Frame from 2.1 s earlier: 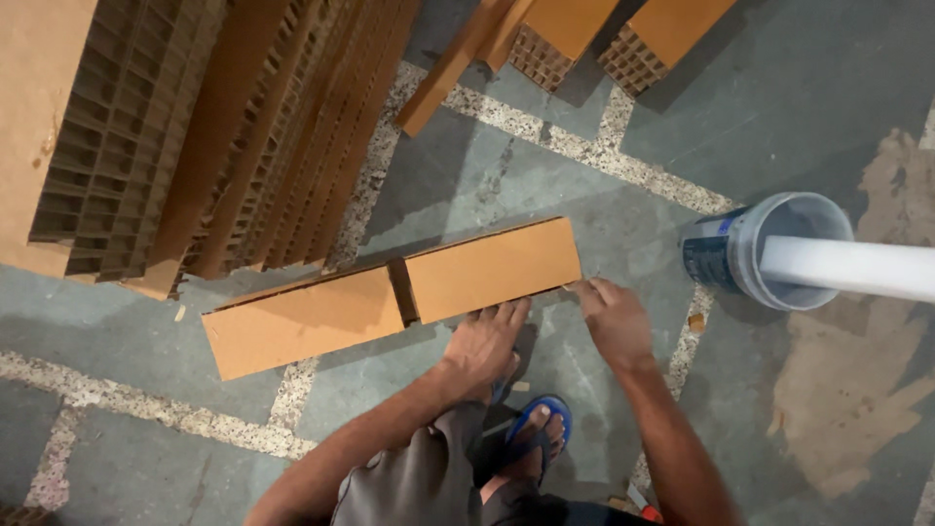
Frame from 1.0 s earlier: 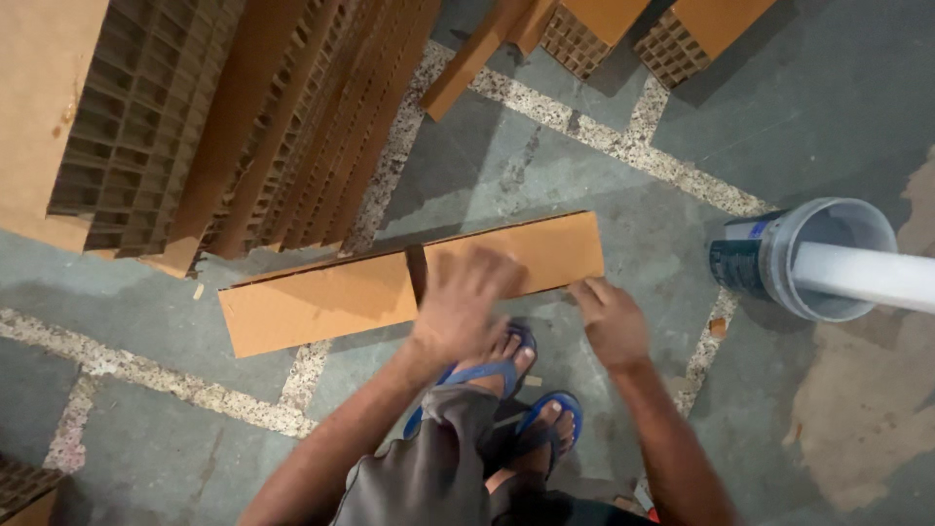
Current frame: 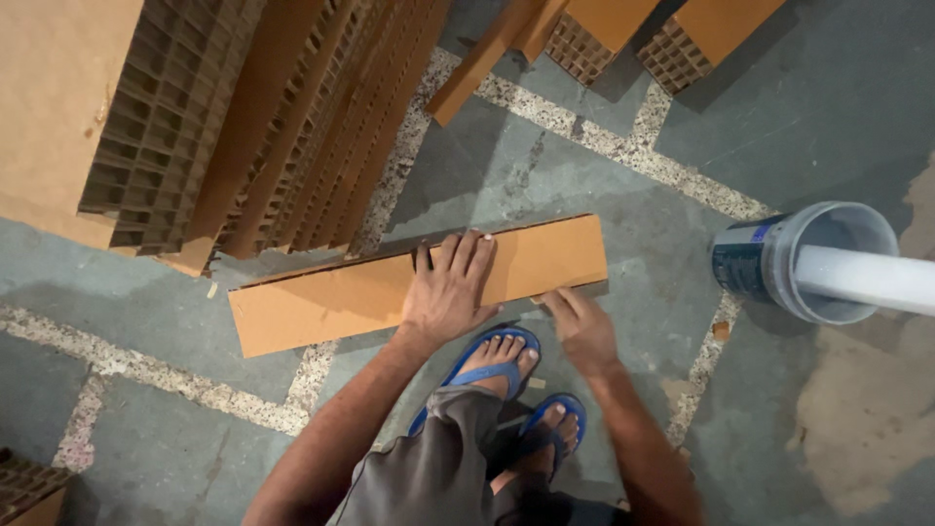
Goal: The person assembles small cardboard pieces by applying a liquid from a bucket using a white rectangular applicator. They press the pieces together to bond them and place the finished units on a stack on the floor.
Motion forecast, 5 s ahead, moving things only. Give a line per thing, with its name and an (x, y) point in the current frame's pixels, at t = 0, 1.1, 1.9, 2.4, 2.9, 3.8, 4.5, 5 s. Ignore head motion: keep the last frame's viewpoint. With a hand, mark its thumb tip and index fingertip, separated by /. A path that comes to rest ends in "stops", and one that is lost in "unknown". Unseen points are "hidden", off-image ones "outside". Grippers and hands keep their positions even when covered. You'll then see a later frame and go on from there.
long notched honeycomb cardboard block: (419, 286) (416, 285) (418, 283) (419, 284) (438, 275) (443, 291) (435, 279) (416, 267)
small cardboard scrap: (538, 300) (629, 290) (608, 278) (606, 282) (625, 274) (674, 294) (654, 302) (606, 274)
left hand: (498, 309)/(485, 236) (495, 308)/(484, 234) (496, 308)/(484, 236) (497, 309)/(484, 235) (474, 330)/(467, 271) (394, 350)/(369, 290) (417, 327)/(394, 248) (431, 299)/(415, 223)
right hand: (557, 313)/(546, 294) (636, 296)/(632, 286) (607, 280)/(607, 271) (613, 283)/(610, 274) (639, 287)/(633, 275) (684, 306)/(680, 301) (663, 315)/(664, 305) (619, 289)/(612, 270)

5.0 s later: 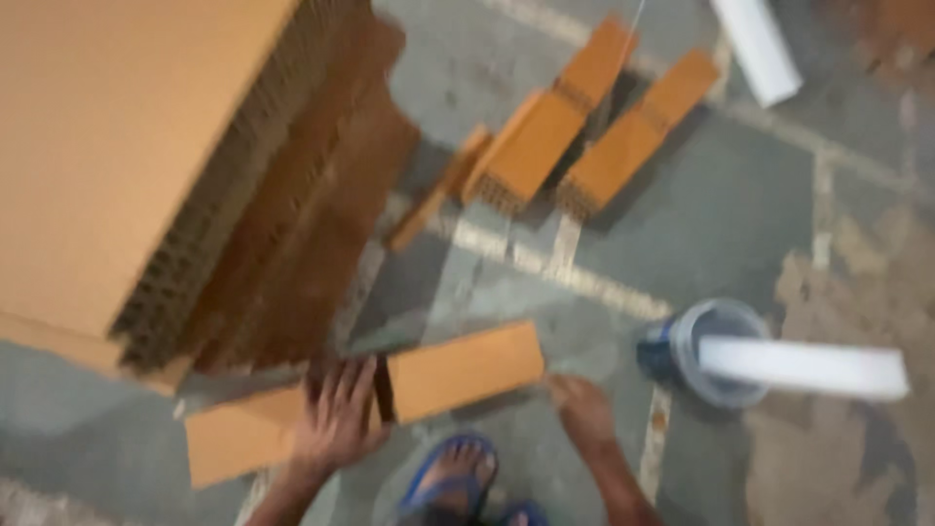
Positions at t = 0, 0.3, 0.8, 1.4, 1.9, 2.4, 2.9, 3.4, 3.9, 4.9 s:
long notched honeycomb cardboard block: (374, 397) (376, 400) (377, 404) (381, 406) (382, 403) (381, 405) (382, 407) (387, 410) (447, 428) (454, 444)
small cardboard scrap: (545, 381) (549, 390) (550, 381) (543, 382) (549, 391) (549, 383) (556, 385) (626, 443) (672, 489) (671, 487)
left hand: (389, 428)/(371, 356) (390, 437)/(371, 362) (393, 436)/(372, 364) (394, 437)/(374, 365) (395, 435)/(373, 367) (395, 439)/(373, 367) (394, 443)/(376, 368) (389, 446)/(393, 368) (436, 455)/(456, 371) (367, 453)/(378, 400)
right hand: (558, 394)/(549, 378) (571, 410)/(554, 394) (559, 389)/(557, 381) (548, 386)/(547, 376) (556, 392)/(553, 388) (552, 385)/(551, 377) (562, 392)/(559, 385) (639, 449)/(635, 441) (682, 494)/(696, 490) (596, 437)/(597, 432)

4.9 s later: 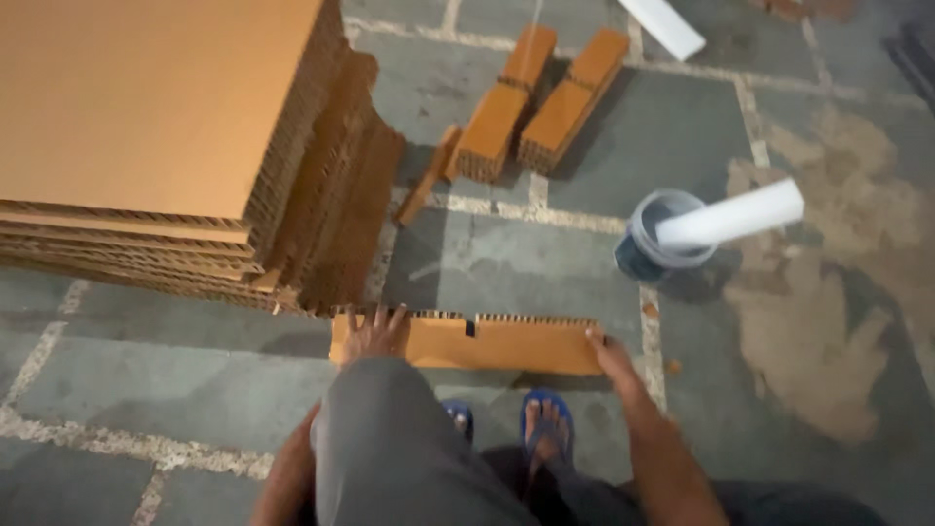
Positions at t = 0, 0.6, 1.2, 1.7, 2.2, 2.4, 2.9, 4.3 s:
long notched honeycomb cardboard block: (469, 343) (462, 366) (447, 361) (455, 363) (455, 365) (458, 359) (457, 344) (459, 343)
left hand: (400, 349)/(401, 307) (500, 240)/(506, 208) (538, 324)/(535, 304) (542, 320)/(530, 327) (544, 319)/(535, 325) (532, 312)/(525, 313) (520, 299)/(507, 287) (541, 361)/(526, 302)
right hand: (586, 323)/(592, 328) (559, 312)/(571, 299) (547, 307)/(547, 294) (565, 313)/(566, 317) (569, 316)/(571, 318) (558, 310)/(567, 301) (518, 308)/(516, 301) (531, 300)/(534, 294)

